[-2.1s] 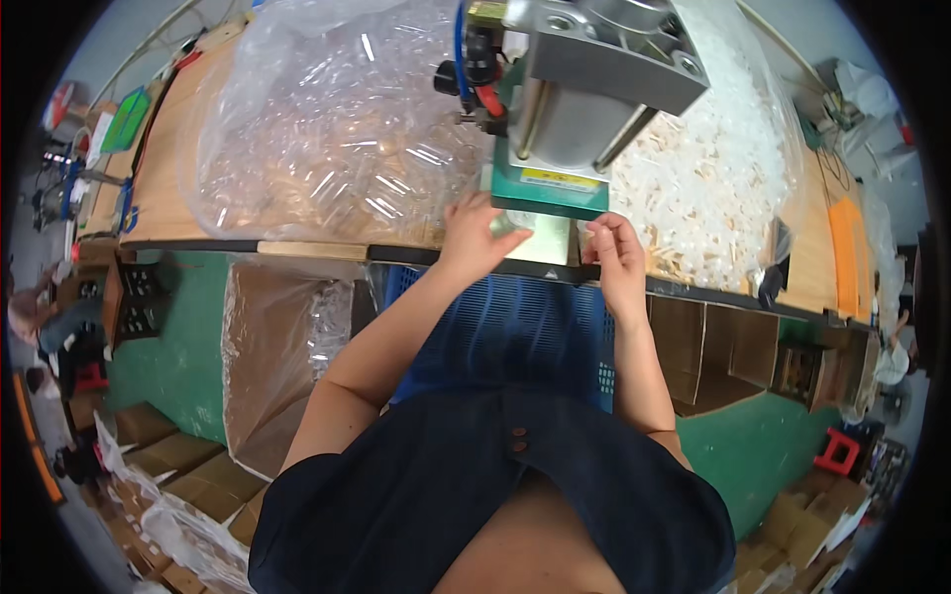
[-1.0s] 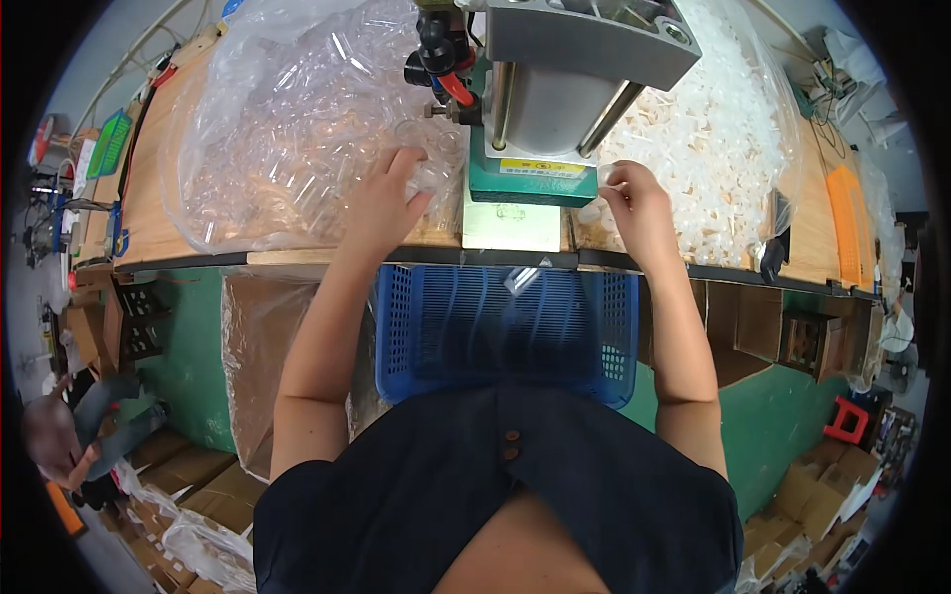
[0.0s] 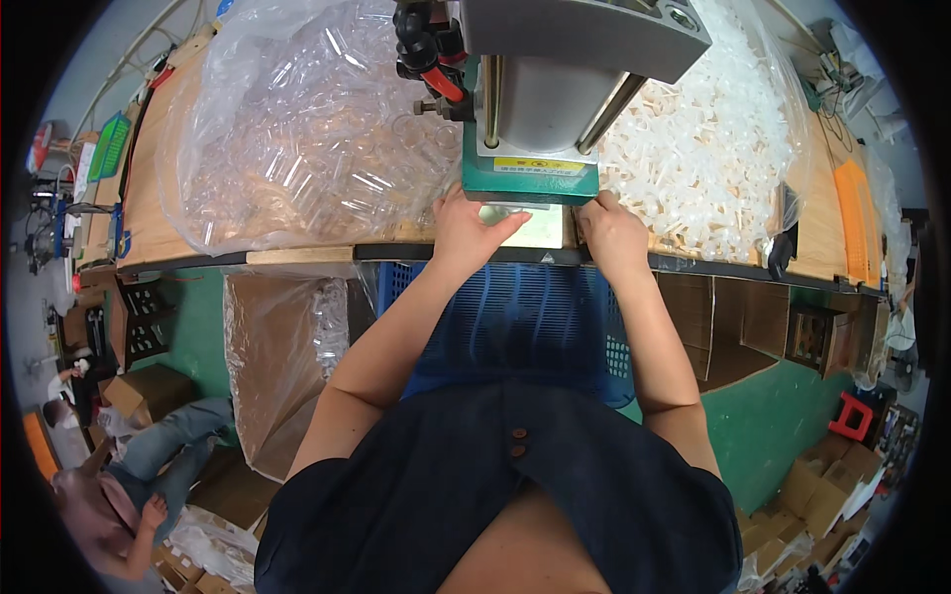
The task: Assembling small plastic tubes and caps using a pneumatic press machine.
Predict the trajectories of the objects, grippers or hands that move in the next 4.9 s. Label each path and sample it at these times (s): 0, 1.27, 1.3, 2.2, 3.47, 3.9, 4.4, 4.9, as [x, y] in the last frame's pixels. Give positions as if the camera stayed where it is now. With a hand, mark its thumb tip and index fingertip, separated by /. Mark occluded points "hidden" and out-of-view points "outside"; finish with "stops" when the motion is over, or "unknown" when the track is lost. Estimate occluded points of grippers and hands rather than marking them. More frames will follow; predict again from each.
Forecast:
clear tube with white cap: hidden [538, 263] [545, 285] stops
clear plastic tube: hidden hidden hidden [503, 236] [490, 331] [490, 331] hidden hidden
white plastic cap with stem: hidden hidden hidden [536, 230] [493, 345] [493, 345] hidden hidden
clear plastic tube: hidden hidden hidden hidden [503, 223] [528, 251] hidden hidden
white plastic cap with stem: hidden hidden hidden hidden [520, 212] [533, 244] hidden hidden
clear plastic tube: hidden hidden hidden hidden hidden hidden [505, 237] [499, 211]
white plastic cap with stem: hidden hidden hidden hidden hidden hidden [542, 232] [510, 206]
left hand: [524, 221]/[513, 193] [494, 240]/[481, 203] [480, 238]/[463, 203] [507, 254]/[505, 213] [521, 237]/[514, 203] [508, 240]/[506, 195] [497, 253]/[491, 214] [524, 223]/[515, 190]
right hand: [585, 218]/[591, 211] [606, 207]/[614, 187] [610, 203]/[618, 188] [550, 215]/[530, 208] [546, 204]/[545, 199] [609, 198]/[616, 184] [559, 212]/[540, 206] [620, 238]/[629, 236]

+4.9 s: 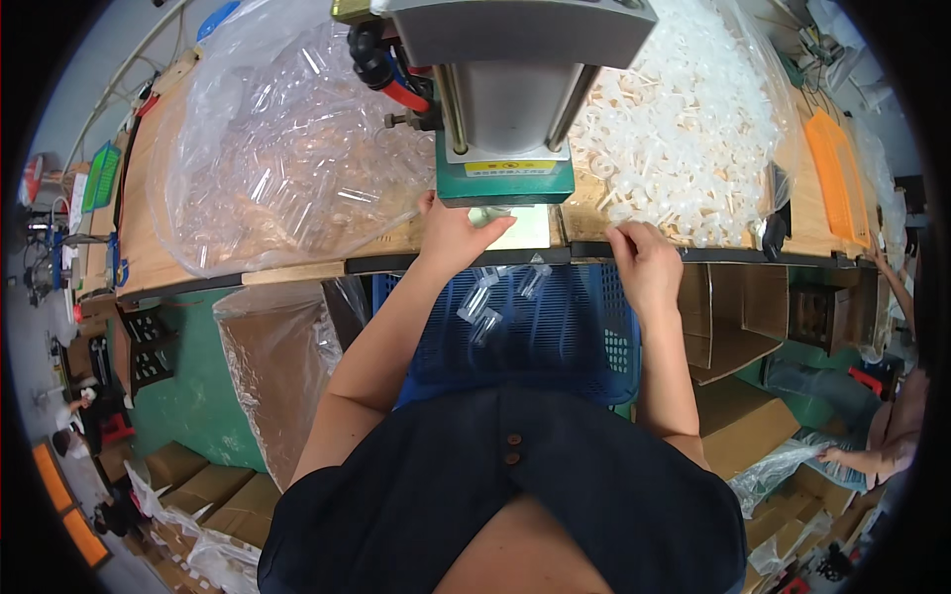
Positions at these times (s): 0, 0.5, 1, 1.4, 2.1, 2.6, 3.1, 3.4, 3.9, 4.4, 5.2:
clear plastic tube: hidden [353, 203] [499, 237] [480, 217] hidden hidden hidden hidden hidden hidden hidden
white plastic cap with stem: hidden [614, 210] [519, 231] [492, 210] hidden hidden hidden hidden hidden hidden hidden
clear plastic tube: hidden hidden hidden hidden [487, 235] [480, 216] hidden hidden hidden hidden hidden
white plastic cap with stem: hidden hidden hidden hidden [520, 227] [491, 210] hidden hidden hidden hidden hidden
clear plastic tube: hidden hidden hidden hidden hidden hidden [433, 209] [485, 235] [520, 272] hidden hidden
white plastic cap with stem: hidden hidden hidden hidden hidden [619, 220] [567, 219] [501, 220] [520, 261] hidden hidden
clear plastic tube: hidden hidden hidden hidden hidden hidden hidden hidden hidden [418, 202] [482, 216]
white plastic cap with stem: hidden hidden hidden hidden hidden hidden hidden hidden [618, 184] [607, 187] [488, 211]
left hand: [510, 226]/[498, 194] [362, 218]/[360, 190] [511, 253]/[510, 211] [506, 236]/[499, 203] [495, 250]/[491, 207] [501, 222]/[490, 189] [450, 216]/[433, 184] [501, 245]/[495, 212] [489, 225]/[479, 175] [445, 211]/[425, 189] [507, 223]/[495, 192]
right hand: [608, 233]/[617, 229] [621, 214]/[626, 205] [534, 216]/[523, 204] [578, 220]/[581, 208] [537, 209]/[520, 202] [622, 227]/[622, 217] [576, 204]/[562, 202] [519, 211]/[520, 198] [621, 183]/[626, 178] [605, 199]/[608, 194] [622, 206]/[634, 196]

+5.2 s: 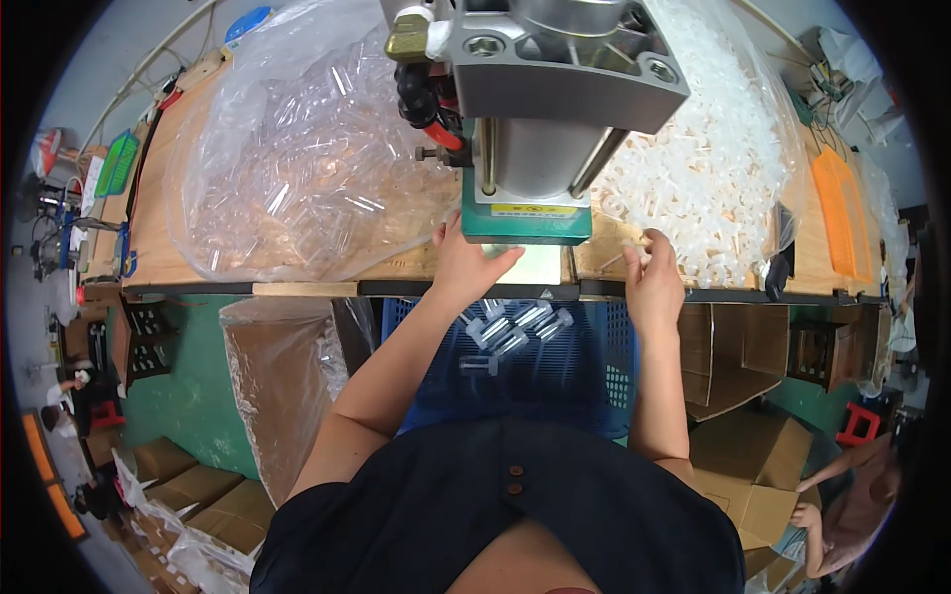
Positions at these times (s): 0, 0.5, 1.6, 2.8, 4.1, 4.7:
white plastic cap with stem: [639, 252] [626, 242] [524, 349] hidden hidden hidden
left hand: [519, 258]/[509, 227] [368, 249]/[348, 242] [383, 229]/[386, 200] [426, 236]/[400, 200] [516, 254]/[500, 221] [495, 254]/[479, 218]
right hand: [630, 247]/[643, 237] [623, 246]/[627, 241] [629, 242]/[633, 242] [625, 212]/[626, 196] [617, 233]/[614, 218] [570, 243]/[559, 234]

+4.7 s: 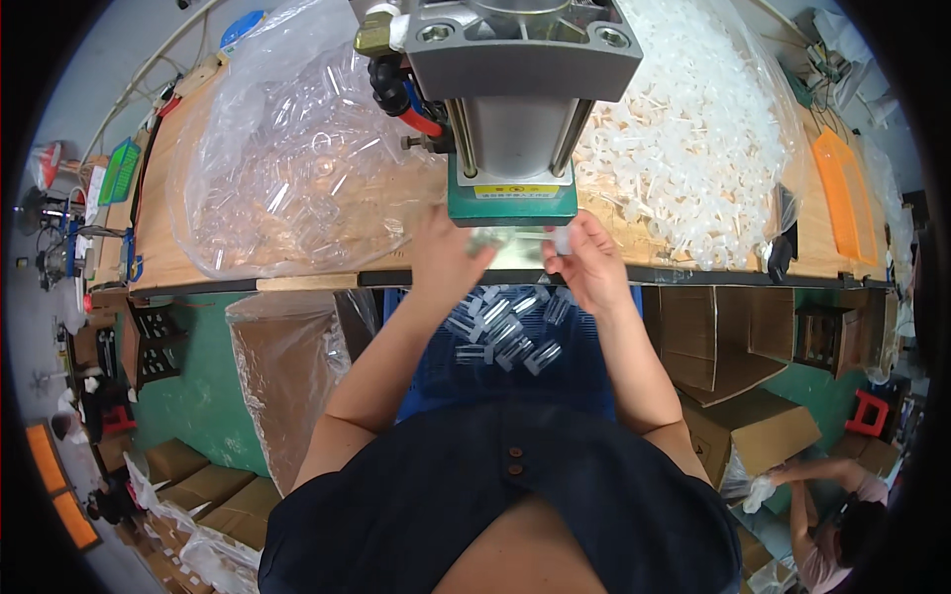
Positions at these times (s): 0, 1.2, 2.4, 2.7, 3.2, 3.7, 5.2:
clear plastic tube: hidden hidden [503, 246] [489, 232] hidden hidden hidden
white plastic cap with stem: hidden hidden [541, 241] [502, 227] hidden hidden hidden
clear plastic tube: hidden hidden hidden hidden [376, 173] [496, 243] hidden
white plastic cap with stem: hidden hidden hidden hidden [621, 211] [518, 234] hidden
left hand: [492, 240]/[475, 205] [500, 261]/[501, 226] [519, 268]/[516, 223] [512, 246]/[503, 213] [410, 190]/[386, 186] [517, 254]/[510, 219] [497, 259]/[503, 226]
right hand: [565, 225]/[554, 217] [540, 227]/[531, 226] [547, 232]/[530, 218] [576, 212]/[580, 197] [617, 213]/[621, 202] [531, 223]/[529, 215] [623, 227]/[632, 212]

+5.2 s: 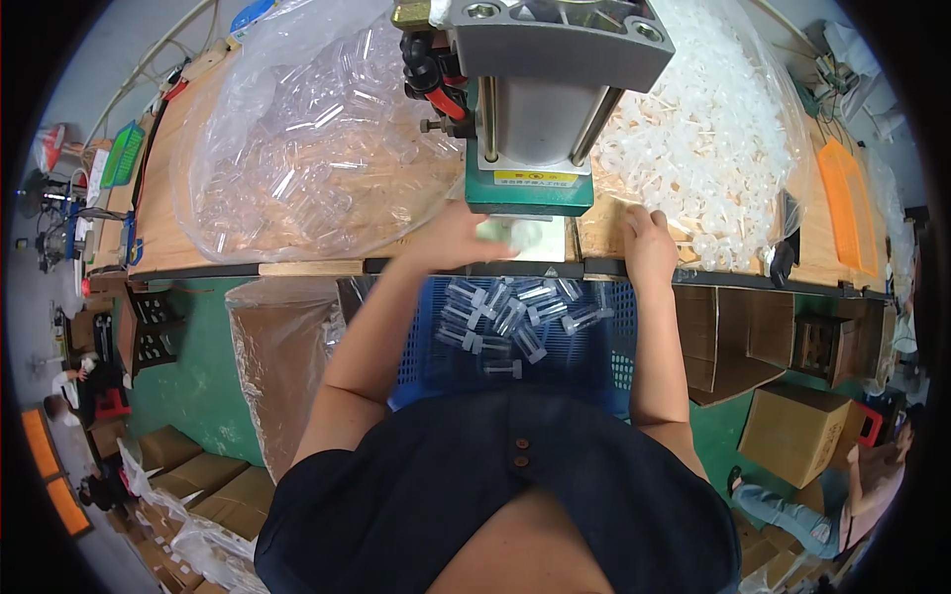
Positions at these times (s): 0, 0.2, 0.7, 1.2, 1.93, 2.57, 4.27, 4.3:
clear tube with white cap: [519, 235] [524, 344] hidden hidden hidden hidden hidden hidden
clear plastic tube: hidden [378, 139] [497, 235] [530, 237] [492, 224] hidden hidden hidden
left hand: [500, 251]/[506, 218] [398, 174]/[398, 149] [502, 249]/[501, 215] [528, 250]/[530, 217] [517, 233]/[507, 204] [444, 181]/[441, 156] [347, 141]/[335, 120] [344, 140]/[329, 119]
right hand: [626, 223]/[635, 208] [619, 209]/[620, 208] [578, 206]/[570, 196] [595, 212]/[589, 204] [591, 202]/[599, 186] [606, 200]/[596, 196] [627, 223]/[634, 212] [629, 223]/[637, 209]

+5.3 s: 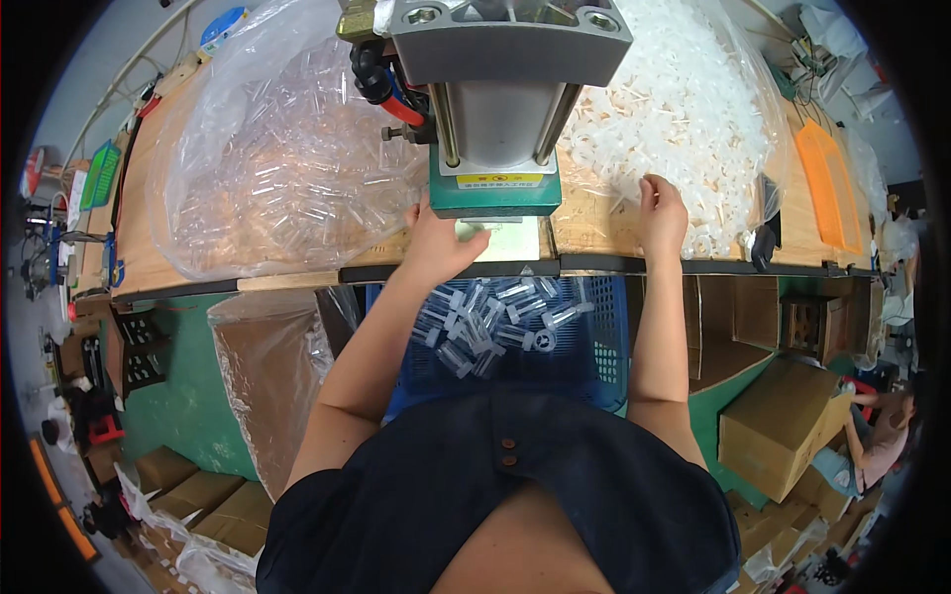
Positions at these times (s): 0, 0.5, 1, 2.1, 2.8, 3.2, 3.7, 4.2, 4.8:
clear plastic tube: hidden [424, 208] [475, 241] hidden hidden hidden hidden hidden hidden
white plastic cap with stem: [648, 190] [588, 207] [489, 230] hidden hidden hidden hidden hidden hidden
clear plastic tube: hidden hidden hidden [387, 217] [482, 233] [471, 233] [483, 321] hidden hidden
white plastic cap with stem: hidden hidden hidden [691, 216] [497, 223] [485, 226] hidden hidden hidden
clear plastic tube: hidden hidden hidden hidden hidden hidden [434, 216] [488, 254] [491, 249]
white plastic cap with stem: hidden hidden hidden hidden hidden [587, 230] [603, 206] [506, 245] [502, 248]
left hand: [481, 241]/[477, 213] [425, 212]/[408, 199] [496, 254]/[489, 219] [403, 228]/[392, 197] [505, 245]/[494, 211] [475, 234]/[467, 196] [439, 233]/[430, 205] [500, 271]/[495, 232] [472, 250]/[461, 218]
right hand: [644, 184]/[648, 180] [587, 213]/[591, 190] [491, 256]/[497, 216] [686, 209]/[693, 213] [528, 234]/[537, 200] [581, 235]/[591, 221] [599, 205]/[597, 193] [508, 264]/[507, 225] [573, 206]/[574, 193]

